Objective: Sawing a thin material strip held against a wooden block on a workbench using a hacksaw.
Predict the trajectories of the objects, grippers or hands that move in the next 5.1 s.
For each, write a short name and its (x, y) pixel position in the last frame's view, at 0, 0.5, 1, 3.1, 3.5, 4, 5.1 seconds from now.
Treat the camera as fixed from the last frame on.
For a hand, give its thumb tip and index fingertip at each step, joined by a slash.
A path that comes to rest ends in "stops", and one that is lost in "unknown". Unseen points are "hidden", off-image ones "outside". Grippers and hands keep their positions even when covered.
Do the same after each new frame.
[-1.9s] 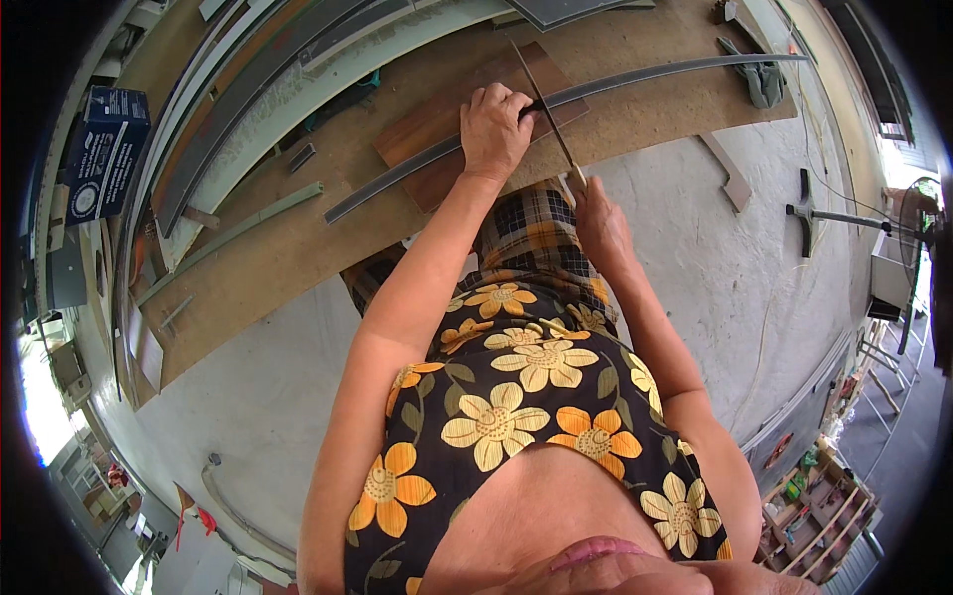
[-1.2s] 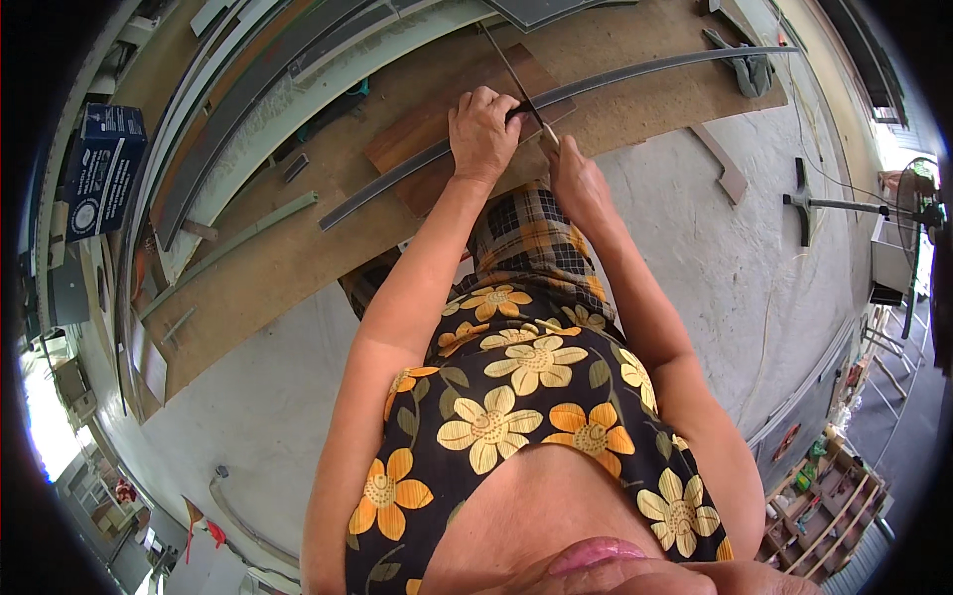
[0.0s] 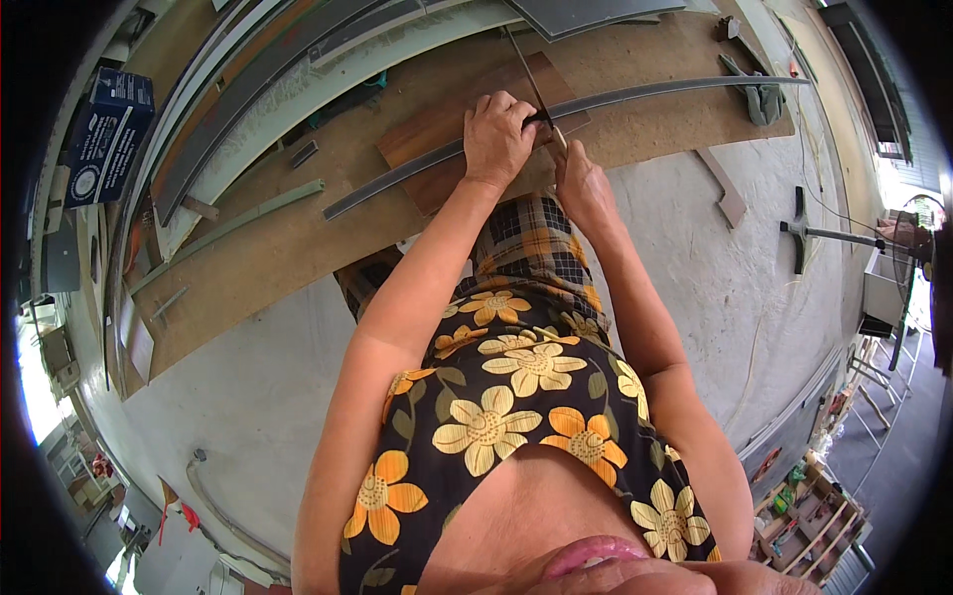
hand saw with pale handle: (538, 95) (557, 148) (558, 149) (549, 126) (539, 102) (562, 163) (536, 104)
right hand: (558, 162)/(570, 161) (577, 225)/(586, 224) (576, 223)/(584, 221) (566, 196)/(575, 191) (564, 174)/(574, 173) (582, 242)/(592, 240) (557, 171)/(568, 168)

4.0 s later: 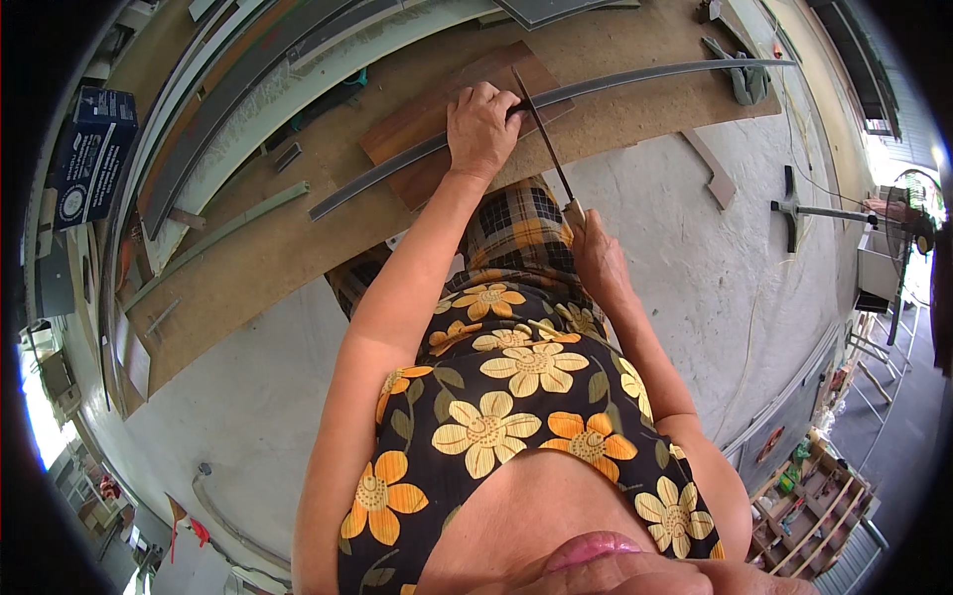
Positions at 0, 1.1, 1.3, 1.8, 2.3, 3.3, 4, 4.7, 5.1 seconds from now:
hand saw with pale handle: (551, 152) (522, 94) (532, 121) (540, 138) (522, 92) (528, 105) (546, 147) (541, 138) (526, 104)
right hand: (575, 231)/(585, 228) (547, 159)/(557, 157) (556, 191)/(566, 189) (565, 212)/(576, 211) (546, 162)/(557, 161) (552, 176)/(564, 176) (572, 224)/(582, 223) (564, 212)/(573, 211) (549, 177)/(560, 175)

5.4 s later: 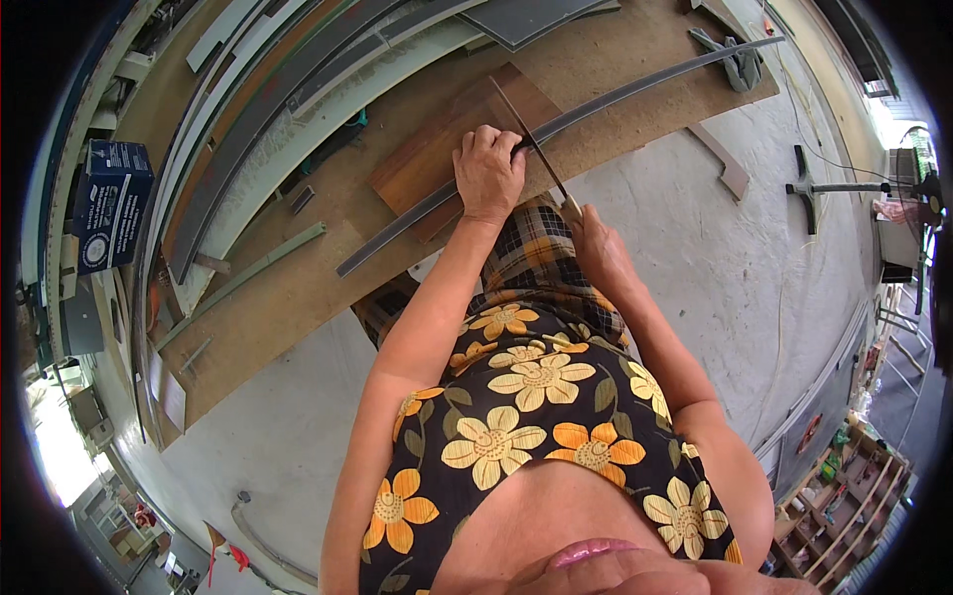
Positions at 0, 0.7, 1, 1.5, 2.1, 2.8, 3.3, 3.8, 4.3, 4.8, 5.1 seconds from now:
hand saw with pale handle: (539, 153) (531, 140) (537, 150) (543, 134) (539, 152) (534, 146) (522, 118) (541, 155) (554, 175) (542, 135) (536, 140)
right hand: (572, 224)/(582, 222) (563, 209)/(574, 205) (566, 221)/(577, 218) (576, 213)/(587, 209) (574, 221)/(585, 220) (566, 218)/(577, 216) (555, 183)/(565, 182) (575, 224)/(585, 223) (582, 247)/(590, 242) (573, 206)/(582, 201) (570, 209)/(580, 207)

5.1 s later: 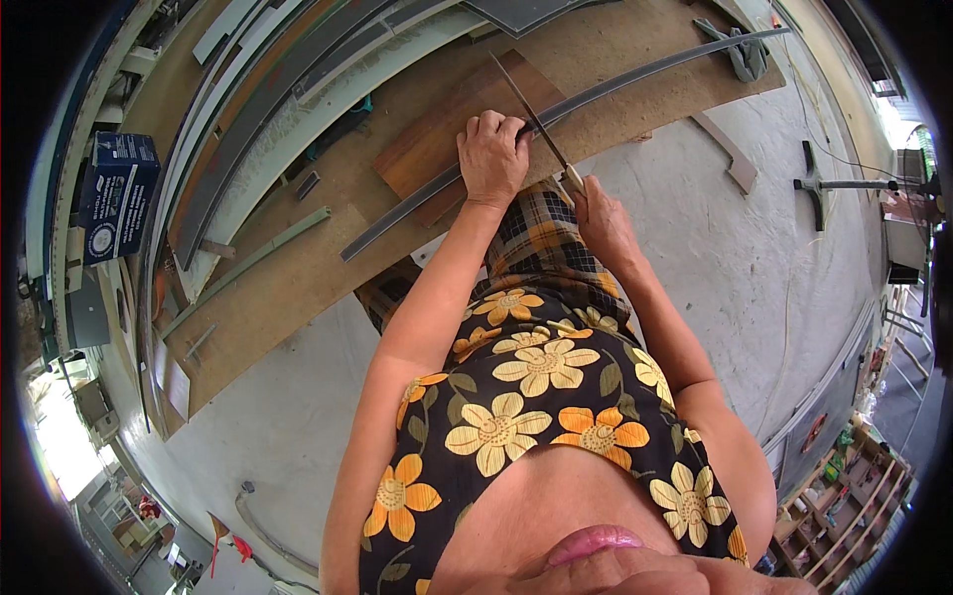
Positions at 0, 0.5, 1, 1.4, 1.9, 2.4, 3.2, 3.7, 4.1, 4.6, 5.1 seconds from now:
hand saw with pale handle: (541, 126) (536, 123) (556, 153) (530, 109) (537, 84) (572, 121) (574, 138) (544, 135) stops
long thin dark gray strip: (557, 112) (555, 113) (555, 116) (558, 113) (556, 110) (553, 113) (617, 74) (607, 82) stops
left hand: (526, 136)/(521, 126) (526, 136)/(522, 126) (530, 136)/(524, 126) (529, 136)/(524, 126) (525, 137)/(516, 120) (419, 210)/(407, 190) (503, 137)/(492, 123) (499, 146)/(490, 131) (499, 146)/(489, 131) (507, 143)/(498, 125) (519, 134)/(516, 119)
right hand: (575, 195)/(584, 193) (569, 185)/(579, 183) (583, 225)/(593, 223) (561, 176)/(569, 173) (569, 173)/(577, 167) (592, 197)/(598, 196) (596, 212)/(600, 207) (574, 210)/(580, 206) stops

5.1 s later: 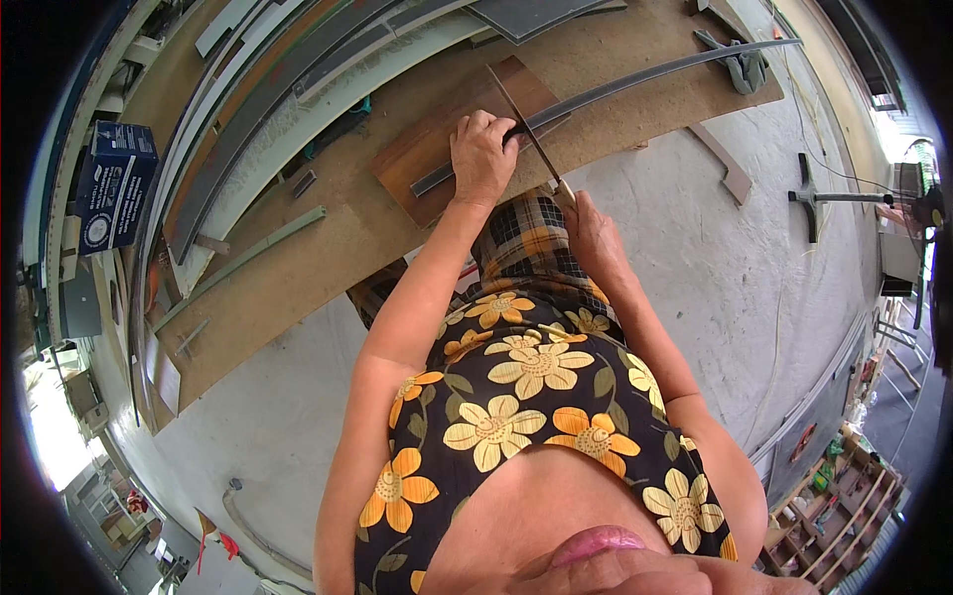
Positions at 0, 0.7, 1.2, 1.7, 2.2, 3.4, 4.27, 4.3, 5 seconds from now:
hand saw with pale handle: (533, 138) (521, 118) (515, 110) (523, 119) (540, 148) (542, 148) (521, 112) stops
right hand: (564, 211)/(574, 208) (551, 185)/(562, 185) (544, 168)/(555, 166) (556, 189)/(566, 187) (568, 220)/(578, 220) (567, 219)/(576, 219) (551, 179)/(562, 180) stops

